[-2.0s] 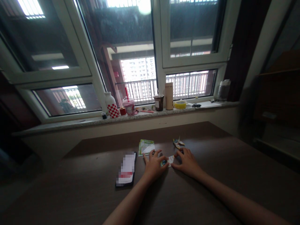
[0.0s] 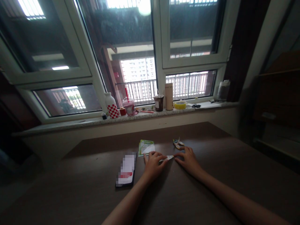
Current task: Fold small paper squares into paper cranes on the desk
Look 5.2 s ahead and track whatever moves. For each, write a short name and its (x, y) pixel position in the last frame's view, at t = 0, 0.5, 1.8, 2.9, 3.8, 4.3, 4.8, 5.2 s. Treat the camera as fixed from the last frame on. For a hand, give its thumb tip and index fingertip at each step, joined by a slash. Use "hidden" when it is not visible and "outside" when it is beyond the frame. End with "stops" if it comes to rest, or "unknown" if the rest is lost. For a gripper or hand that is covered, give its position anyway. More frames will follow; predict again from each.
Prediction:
left hand: (167, 160)/(168, 159) (162, 156)/(162, 151) (166, 162)/(167, 161) (168, 164)/(168, 161) (168, 163)/(170, 160) (166, 162)/(167, 161) (165, 162)/(169, 156) (166, 162)/(169, 156)

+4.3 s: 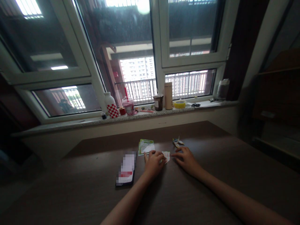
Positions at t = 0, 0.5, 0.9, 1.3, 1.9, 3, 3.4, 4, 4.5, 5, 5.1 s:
left hand: (166, 161)/(167, 160) (165, 161)/(169, 155) (165, 161)/(169, 155) (165, 161)/(169, 155) (165, 161)/(168, 155) (164, 160)/(167, 151) (165, 161)/(166, 159) (164, 161)/(164, 159) (166, 163)/(168, 160) stops
right hand: (176, 158)/(171, 156) (173, 160)/(170, 159) (172, 158)/(170, 157) (173, 155)/(170, 153) (173, 157)/(169, 155) (174, 157)/(169, 154) (174, 160)/(175, 162) (172, 162)/(170, 162) (172, 159)/(173, 158) (172, 159)/(171, 159) (173, 159)/(170, 159)

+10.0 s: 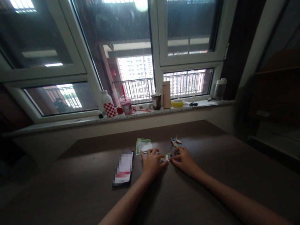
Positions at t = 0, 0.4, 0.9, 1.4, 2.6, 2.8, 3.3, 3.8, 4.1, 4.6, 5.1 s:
right hand: (172, 160)/(170, 159) (175, 155)/(173, 154) (173, 158)/(170, 156) (174, 155)/(172, 153) (170, 158)/(172, 154) (169, 159)/(173, 154) (169, 162)/(172, 153) (172, 155)/(172, 154) (171, 159)/(171, 161) (174, 154)/(173, 154) (172, 154)/(173, 155)

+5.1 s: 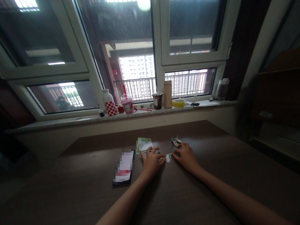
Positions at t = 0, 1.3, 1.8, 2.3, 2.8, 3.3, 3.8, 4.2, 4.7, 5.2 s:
small patterned folded paper: (168, 158) (168, 158) (168, 158) (168, 158) (167, 158) (167, 159) (167, 156) (167, 152) stops
left hand: (165, 159)/(166, 157) (165, 159)/(166, 156) (165, 159)/(166, 156) (165, 159)/(166, 157) (164, 159)/(165, 156) (164, 160)/(165, 156) (162, 156)/(163, 148) (164, 158)/(166, 155) stops
right hand: (173, 154)/(174, 155) (171, 159)/(172, 152) (171, 159)/(170, 161) (175, 152)/(174, 154) (174, 154)/(173, 154) (171, 156)/(168, 153) (171, 156)/(172, 157) (170, 151)/(173, 155) (168, 155)/(169, 157) (169, 156)/(169, 155)

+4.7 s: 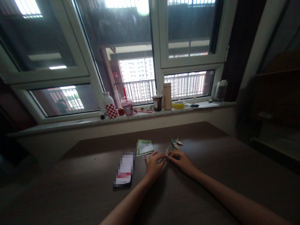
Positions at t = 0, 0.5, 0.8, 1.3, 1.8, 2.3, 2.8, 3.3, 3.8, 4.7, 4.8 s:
small patterned folded paper: (167, 154) (168, 154) (168, 155) (167, 155) (167, 156) (168, 158) (168, 159) (167, 159) stops
right hand: (168, 157)/(169, 160) (169, 158)/(169, 157) (169, 158)/(169, 157) (168, 158)/(167, 157) (168, 158)/(167, 159) (168, 157)/(167, 157) (168, 157)/(167, 154) (172, 158)/(168, 152) (171, 160)/(166, 158) (173, 163)/(167, 162) (173, 163)/(167, 162)

